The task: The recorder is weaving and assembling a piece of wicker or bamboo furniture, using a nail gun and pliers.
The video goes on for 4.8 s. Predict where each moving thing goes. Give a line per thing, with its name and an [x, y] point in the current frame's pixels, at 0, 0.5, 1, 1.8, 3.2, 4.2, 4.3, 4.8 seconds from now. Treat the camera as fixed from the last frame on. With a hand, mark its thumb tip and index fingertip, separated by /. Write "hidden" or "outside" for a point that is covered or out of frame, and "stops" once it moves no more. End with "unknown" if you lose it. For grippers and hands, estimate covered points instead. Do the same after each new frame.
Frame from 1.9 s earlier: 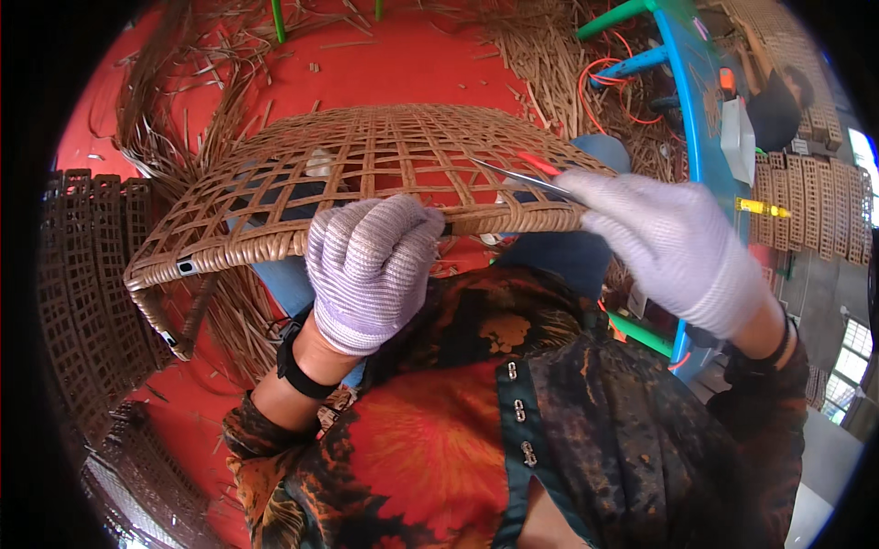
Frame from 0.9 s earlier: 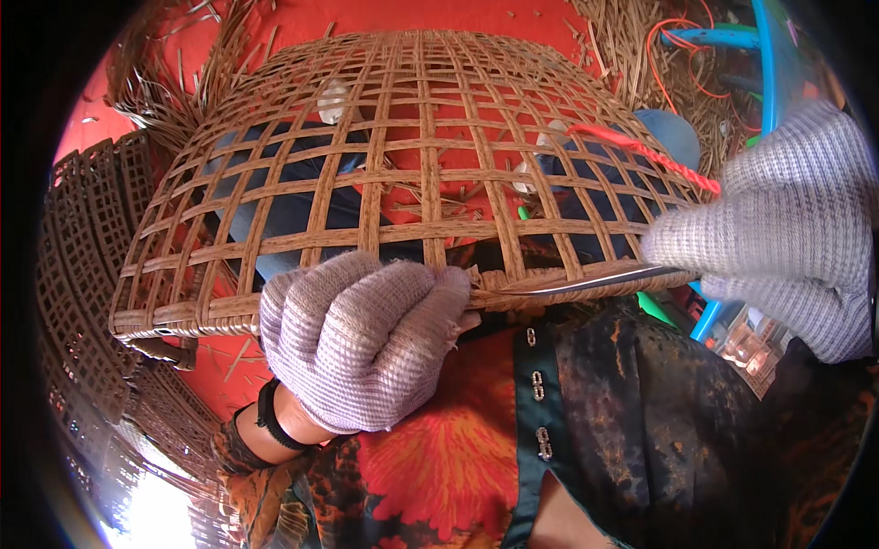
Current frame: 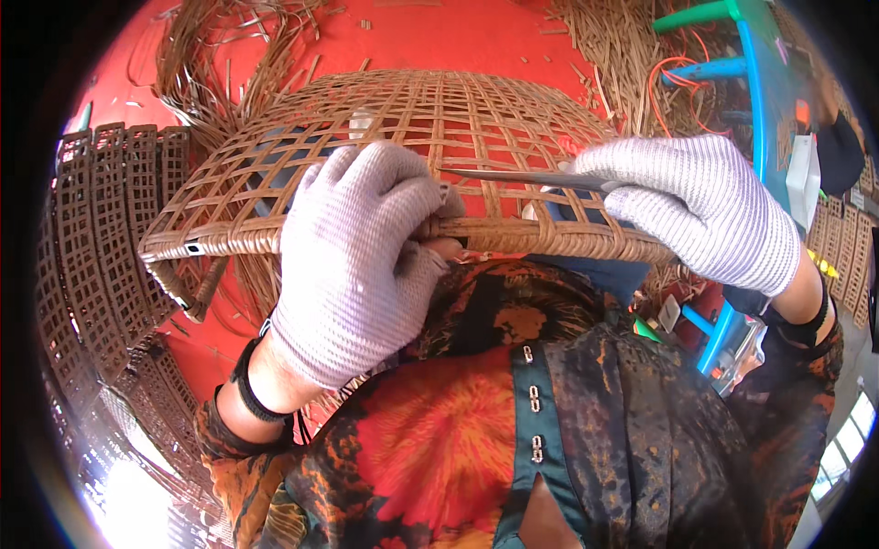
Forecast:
woven wicker furniture panel: [412, 141] [422, 147] [409, 178] [393, 180] [391, 166] [388, 129] stops
metal blade tool with red cord: [566, 180] [570, 138] [498, 185] [469, 173] [447, 176] [451, 183] [446, 177] [447, 177]
left hand: [441, 244]/[437, 204] [422, 259]/[415, 224] [393, 321]/[415, 290] [407, 322]/[431, 288] [412, 304]/[433, 273] [428, 273]/[425, 250] stops
right hand: [614, 198]/[586, 169] [605, 152]/[583, 121] [529, 171]/[507, 157] [489, 169]/[457, 154] [435, 224]/[448, 207] [425, 215]/[439, 225] [431, 220]/[442, 213] [431, 218]/[444, 221]

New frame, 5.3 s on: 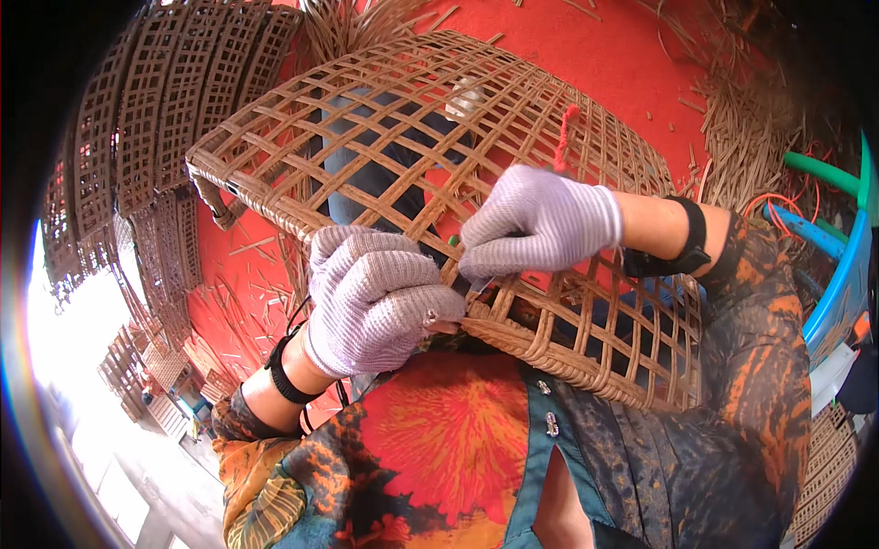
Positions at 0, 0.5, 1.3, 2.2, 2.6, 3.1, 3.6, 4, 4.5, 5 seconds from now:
woven wicker furniture panel: [460, 162] [445, 166] [459, 164] [460, 168] [470, 169] [469, 168] [477, 170] [474, 171] [451, 162] [453, 170]
metal blade tool with red cord: [508, 244] [511, 186] [512, 214] [535, 209] [536, 209] [531, 220] [533, 211] [514, 242] [526, 232] [529, 258]
left hand: [446, 318]/[455, 304] [425, 289]/[406, 240] [397, 265]/[387, 235] [394, 260]/[390, 235] [394, 264]/[388, 236] [394, 285]/[378, 233] [392, 280]/[377, 236] [395, 281]/[380, 233] [404, 268]/[400, 237] [410, 261]/[409, 230]
right hand: [472, 276]/[489, 274] [461, 271]/[497, 234] [458, 280]/[486, 268] [466, 271]/[506, 250] [460, 273]/[499, 250] [465, 298]/[504, 267] [458, 274]/[492, 251] [459, 274]/[487, 272] [465, 276]/[499, 268] [480, 263]/[482, 267]

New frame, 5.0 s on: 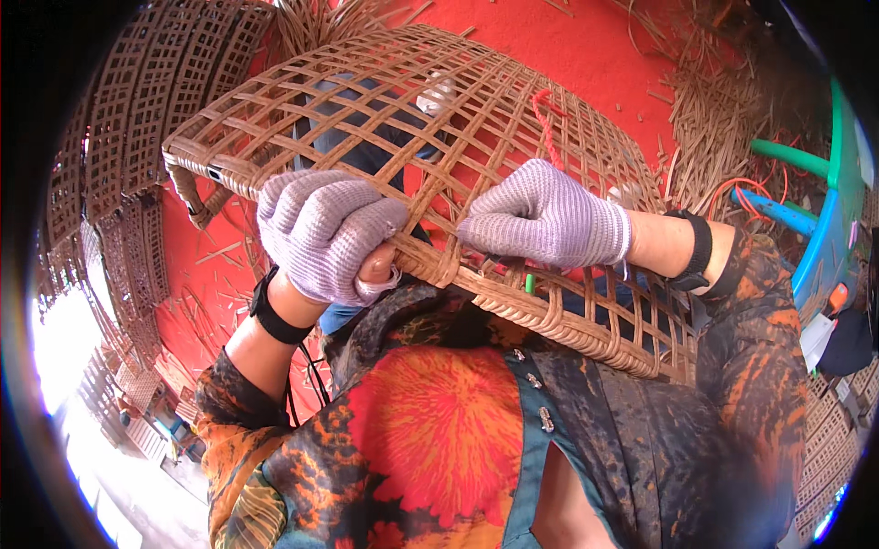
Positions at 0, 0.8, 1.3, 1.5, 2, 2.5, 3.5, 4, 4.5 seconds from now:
woven wicker furniture panel: [439, 148] [461, 171] [461, 173] [461, 173] [467, 179] [476, 180] [487, 188] stops
metal blade tool with red cord: [515, 236] [634, 287] [550, 362] [560, 308] [546, 311] [564, 289] [556, 315] [571, 306] [605, 312]
left hand: [396, 241]/[393, 210] [460, 288]/[469, 260] [449, 272]/[460, 247] [451, 273]/[462, 248] [452, 273]/[457, 250] [458, 280]/[458, 258] [463, 264]/[458, 250] [455, 246]/[467, 245] [466, 254]/[496, 239]
right hand: [468, 242]/[468, 248] [591, 282]/[596, 239] [502, 370]/[499, 347] [534, 339]/[547, 299] [531, 324]/[548, 284] [576, 305]/[556, 269] [535, 319]/[553, 290] [528, 304]/[559, 254] [601, 332]/[620, 297]

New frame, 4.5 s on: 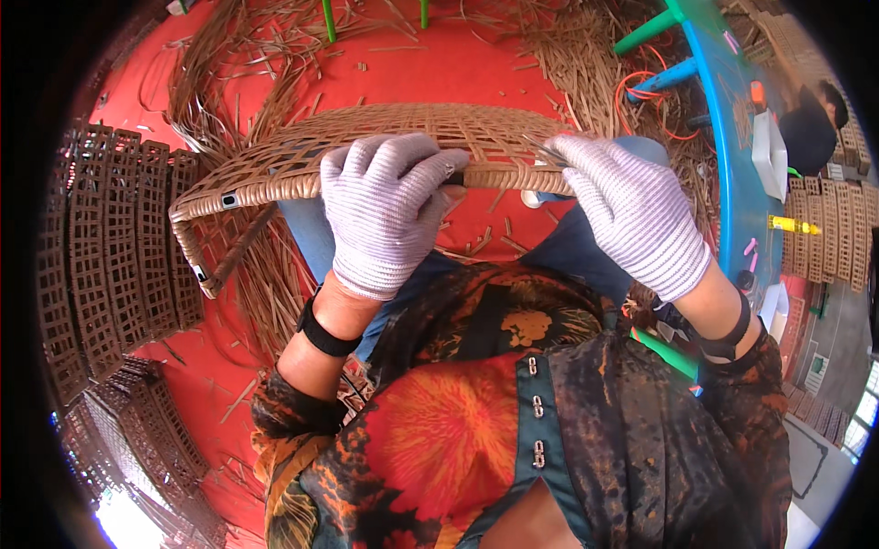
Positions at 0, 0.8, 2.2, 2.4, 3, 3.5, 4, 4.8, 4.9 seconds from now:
woven wicker furniture panel: [426, 130] [455, 130] [395, 49] [403, 44] [422, 39] [432, 35] [432, 39] [421, 35] [419, 37]
metal blade tool with red cord: [563, 162] [524, 163] outside outside [649, 86] [663, 204] [636, 166] [635, 199] [630, 199]
left hand: [443, 195]/[454, 155] [436, 164]/[429, 159] outside outside outside outside outside outside outside
right hand: [573, 179]/[562, 143] [508, 177]/[513, 144] outside outside [622, 88]/[625, 84] [648, 195]/[650, 200] [615, 166]/[617, 160] [625, 183]/[625, 193] [621, 187]/[623, 193]

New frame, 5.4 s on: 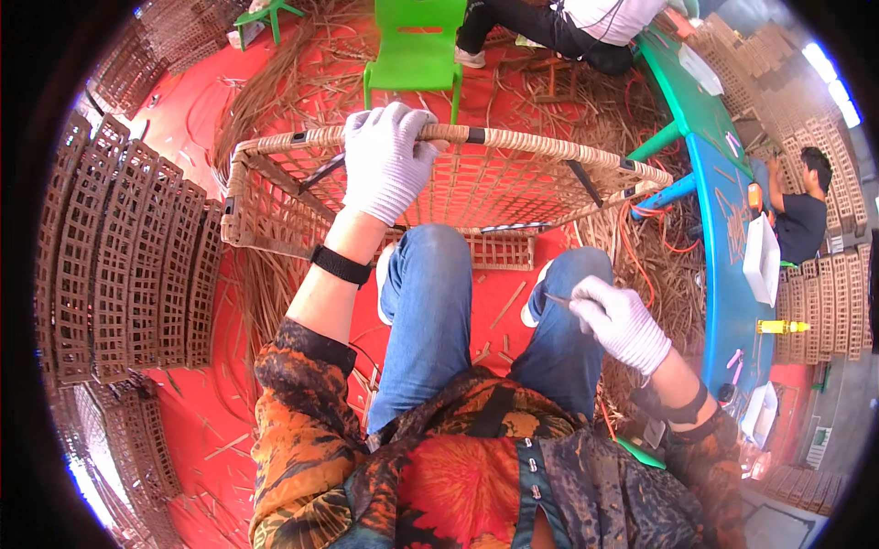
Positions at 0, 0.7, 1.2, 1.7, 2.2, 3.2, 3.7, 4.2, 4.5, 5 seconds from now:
woven wicker furniture panel: [450, 189] [497, 196] [475, 184] [445, 178] [424, 188] [487, 195] [472, 206] [452, 228] stops
metal blade tool with red cord: [584, 306] [683, 314] [726, 332] [718, 357] hidden hidden hidden hidden hidden hidden
flat wicker strip: hidden hidden hidden hidden [578, 255] [674, 226] [584, 309] [547, 329] [624, 282] [623, 205]
left hand: [437, 141]/[429, 121] [412, 124]/[413, 101] [375, 100]/[372, 82] [352, 88]/[345, 78] [331, 85]/[322, 85] [367, 122]/[362, 120] [438, 157]/[437, 149] [439, 182]/[443, 167] [443, 188]/[444, 172] [460, 179]/[453, 168]
right hand: [578, 306]/[581, 309] [679, 314]/[683, 314] [722, 336]/[724, 334] [618, 330]/[617, 324] [571, 287]/[570, 290] [645, 246]/[639, 242] [598, 251]/[589, 230] [507, 233]/[493, 218] [518, 214]/[500, 200] [498, 178]/[481, 168]

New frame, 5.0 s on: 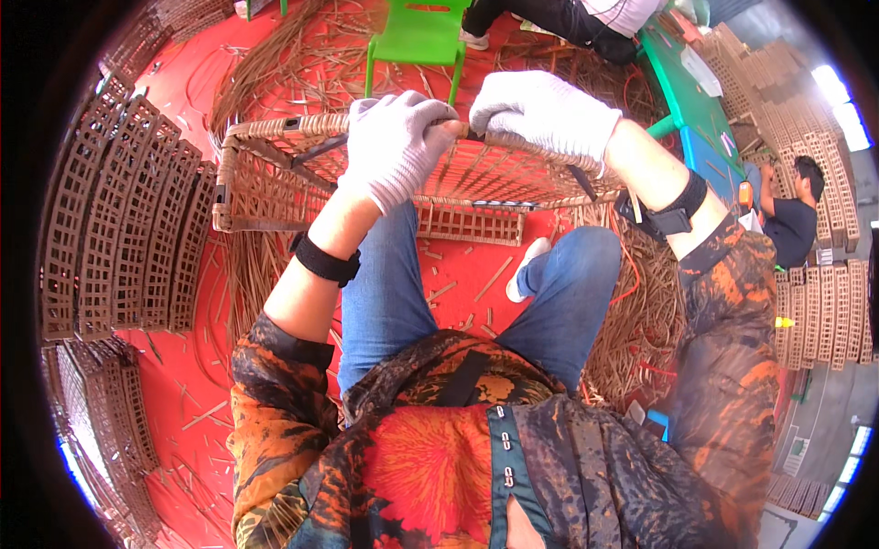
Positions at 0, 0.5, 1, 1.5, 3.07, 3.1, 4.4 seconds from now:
woven wicker furniture panel: [442, 176] [449, 176] [461, 171] [452, 169] [452, 166] [451, 166] [499, 177]
flat wicker strip: [611, 162] [532, 93] [533, 67] [505, 53] [506, 58] [503, 57] [479, 5]
left hand: [456, 129]/[449, 119] [474, 130]/[447, 117] [470, 133]/[447, 124] [428, 118]/[443, 111] [459, 94]/[452, 94] [457, 94]/[450, 93] [440, 93]/[430, 98]
right hand: [492, 129]/[476, 120] [500, 67]/[489, 55] [513, 113]/[506, 108] [479, 93]/[476, 95] [483, 83]/[478, 81] [479, 86]/[476, 82] [629, 198]/[632, 193]

